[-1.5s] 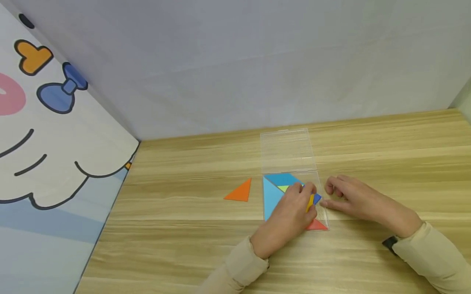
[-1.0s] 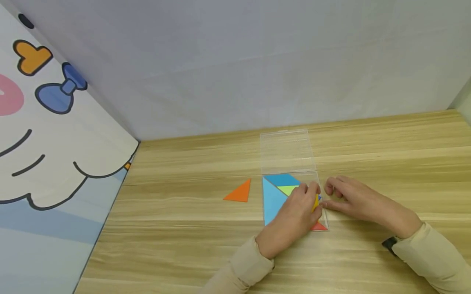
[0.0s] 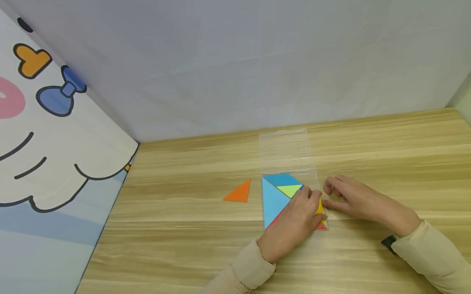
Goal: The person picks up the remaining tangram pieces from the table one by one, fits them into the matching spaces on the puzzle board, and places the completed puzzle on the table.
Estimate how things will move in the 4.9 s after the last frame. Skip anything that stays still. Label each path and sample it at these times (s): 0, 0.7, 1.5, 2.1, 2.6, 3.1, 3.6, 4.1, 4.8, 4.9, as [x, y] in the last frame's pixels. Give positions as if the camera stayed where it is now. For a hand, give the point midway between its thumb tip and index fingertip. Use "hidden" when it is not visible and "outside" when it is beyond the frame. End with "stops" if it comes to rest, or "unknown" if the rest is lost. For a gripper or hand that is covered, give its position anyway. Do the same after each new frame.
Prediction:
orange tangram triangle: [240, 194] [240, 194] [240, 194] [240, 194] [240, 194] [240, 194] [240, 194] [240, 194] [246, 184] [246, 184]
left hand: [314, 206] [313, 206] [310, 205] [298, 199] [286, 197] [274, 194] [264, 190] [254, 187] [244, 187] [243, 187]

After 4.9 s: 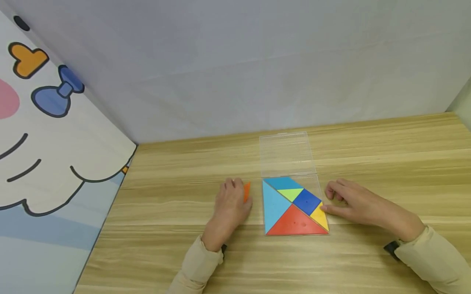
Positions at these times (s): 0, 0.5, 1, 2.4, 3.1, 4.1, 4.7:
orange tangram triangle: [246, 193] [245, 193] [247, 194] [247, 194] [250, 192] [252, 192] [257, 194]
left hand: [242, 191] [240, 193] [241, 194] [241, 197] [243, 191] [250, 189] [255, 187]

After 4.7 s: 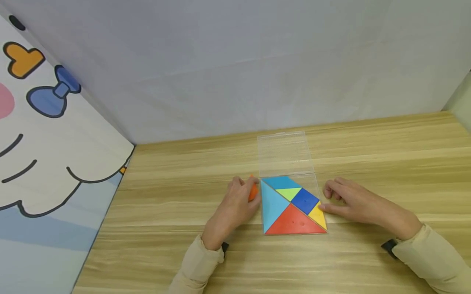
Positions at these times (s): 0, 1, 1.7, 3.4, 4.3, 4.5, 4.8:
orange tangram triangle: [253, 193] [269, 193] [281, 195] [291, 193] [291, 195] stops
left hand: [254, 187] [269, 187] [278, 190] [285, 192] stops

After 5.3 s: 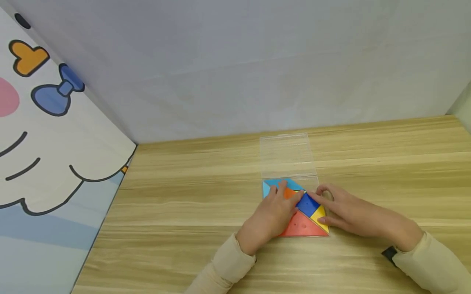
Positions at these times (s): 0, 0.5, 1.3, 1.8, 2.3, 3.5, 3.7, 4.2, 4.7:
left hand: [294, 197] [294, 196] [285, 191] [284, 197] [281, 194] [276, 188] stops
right hand: [305, 203] [306, 206] [296, 206] [289, 211] [291, 212] [284, 196] [285, 194] [285, 189] [287, 190]

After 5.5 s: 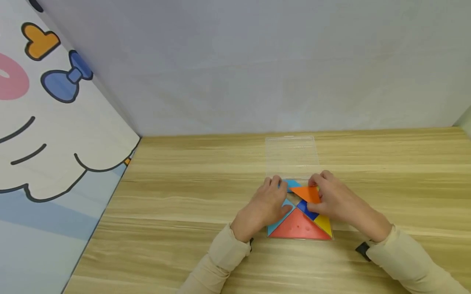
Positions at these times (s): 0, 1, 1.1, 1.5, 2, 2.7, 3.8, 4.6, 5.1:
orange tangram triangle: [308, 194] [306, 195] [306, 195] [305, 196] [305, 193] [318, 181] stops
left hand: [282, 195] [286, 189] [288, 189] [291, 193] [290, 192] [288, 190] [294, 193] [289, 191] [289, 190]
right hand: [302, 195] [300, 195] [299, 195] [297, 195] [299, 193] [310, 182] stops

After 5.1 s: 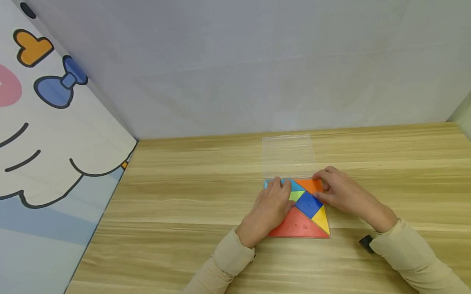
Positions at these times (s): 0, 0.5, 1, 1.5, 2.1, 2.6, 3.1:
left hand: [284, 196] [287, 197] [277, 196] stops

